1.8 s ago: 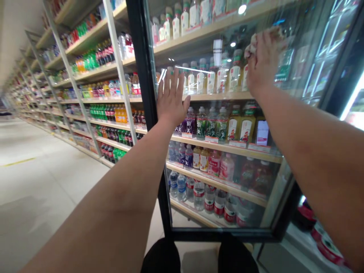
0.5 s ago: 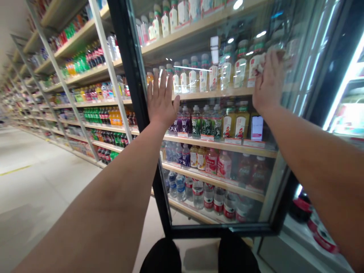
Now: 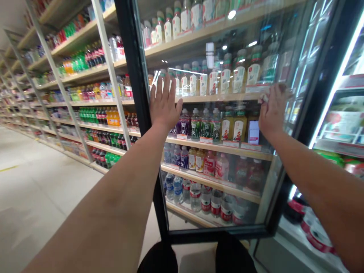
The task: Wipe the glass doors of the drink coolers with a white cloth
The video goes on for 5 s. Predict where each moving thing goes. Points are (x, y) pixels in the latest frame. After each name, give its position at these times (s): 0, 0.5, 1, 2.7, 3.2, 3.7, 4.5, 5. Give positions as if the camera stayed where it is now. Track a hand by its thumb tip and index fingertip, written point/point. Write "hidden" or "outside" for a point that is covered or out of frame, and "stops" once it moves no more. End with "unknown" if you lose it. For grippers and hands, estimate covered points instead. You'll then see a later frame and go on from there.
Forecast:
white cleaning cloth: (276, 95) (285, 73) (293, 84) hidden hidden (293, 28) (225, 58) (205, 81)
right hand: (264, 103)/(269, 84) (274, 83)/(278, 65) (279, 92)/(282, 76) unknown

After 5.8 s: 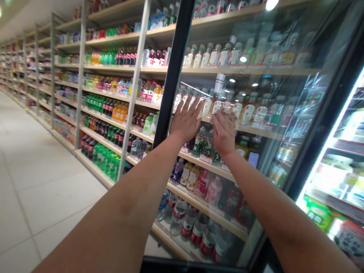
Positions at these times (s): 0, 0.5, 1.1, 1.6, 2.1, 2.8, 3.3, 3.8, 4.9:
white cleaning cloth: (224, 117) (226, 117) (230, 130) (268, 146) (233, 103) (239, 92) (290, 117) (276, 105) (250, 96)
right hand: (216, 122)/(212, 110) (216, 126)/(212, 115) (221, 140)/(215, 129) (257, 148)/(258, 138) (224, 111)/(224, 97) (229, 96)/(229, 84) (284, 114)/(283, 103) (262, 90)/(258, 82) (240, 100)/(242, 87)

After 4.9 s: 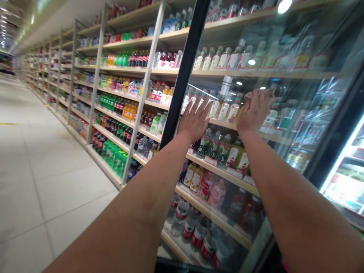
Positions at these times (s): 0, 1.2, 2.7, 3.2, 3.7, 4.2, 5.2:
white cleaning cloth: (260, 98) (262, 111) (230, 113) (227, 114) (227, 118) (234, 116) (235, 85)
right hand: (250, 102)/(253, 89) (252, 113)/(258, 100) (222, 125)/(218, 111) (219, 128)/(215, 114) (222, 129)/(218, 115) (225, 129)/(224, 115) (230, 90)/(232, 76)

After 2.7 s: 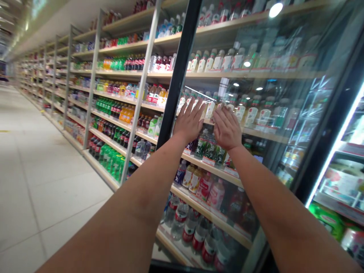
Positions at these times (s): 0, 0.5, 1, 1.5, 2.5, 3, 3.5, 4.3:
white cleaning cloth: (224, 113) (222, 114) (221, 118) (228, 115) (228, 85) (220, 119) (218, 133) (211, 120)
left hand: (202, 120)/(205, 104) (202, 120)/(205, 104) (202, 120)/(205, 104) (202, 120)/(204, 104) (202, 120)/(207, 103) (202, 120)/(205, 104) (214, 140)/(222, 130) (209, 134)/(217, 124)
right hand: (217, 125)/(212, 112) (215, 128)/(209, 115) (217, 129)/(213, 116) (220, 129)/(218, 115) (223, 90)/(225, 77) (213, 125)/(210, 111) (239, 138)/(244, 122) (239, 147)/(241, 133)

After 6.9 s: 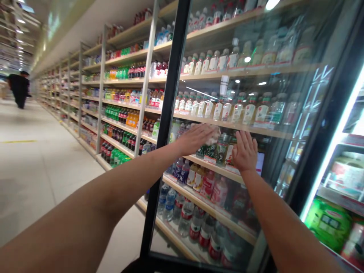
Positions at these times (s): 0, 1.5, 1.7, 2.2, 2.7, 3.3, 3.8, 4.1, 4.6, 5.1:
white cleaning cloth: (212, 135) (214, 131) (208, 107) (214, 121) (216, 133) (216, 140) (215, 133) (215, 133) stops
left hand: (202, 135)/(212, 127) (210, 137)/(219, 127) (209, 126)/(214, 110) (210, 134)/(218, 122) (208, 140)/(219, 131) (207, 143)/(220, 137) (209, 143)/(220, 132) (210, 143)/(220, 132) (207, 145)/(218, 134) (205, 139)/(219, 130)

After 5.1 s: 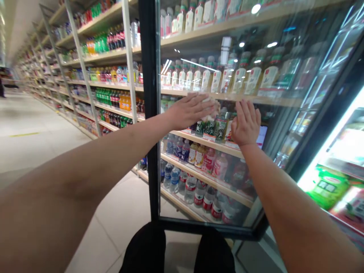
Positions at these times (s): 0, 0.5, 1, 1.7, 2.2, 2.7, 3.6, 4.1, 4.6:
white cleaning cloth: (210, 108) (203, 113) (203, 110) (202, 117) (283, 71) (261, 64) (246, 67) (238, 69) (236, 65)
left hand: (198, 113)/(214, 101) (193, 118)/(207, 108) (192, 121)/(205, 104) (181, 113)/(185, 86) (193, 110)/(188, 82) (195, 109)/(192, 83) stops
right hand: (235, 119)/(236, 102) (235, 119)/(236, 103) (220, 125)/(222, 104) (193, 127)/(193, 125) (262, 83)/(271, 62) (239, 76)/(246, 61) unknown

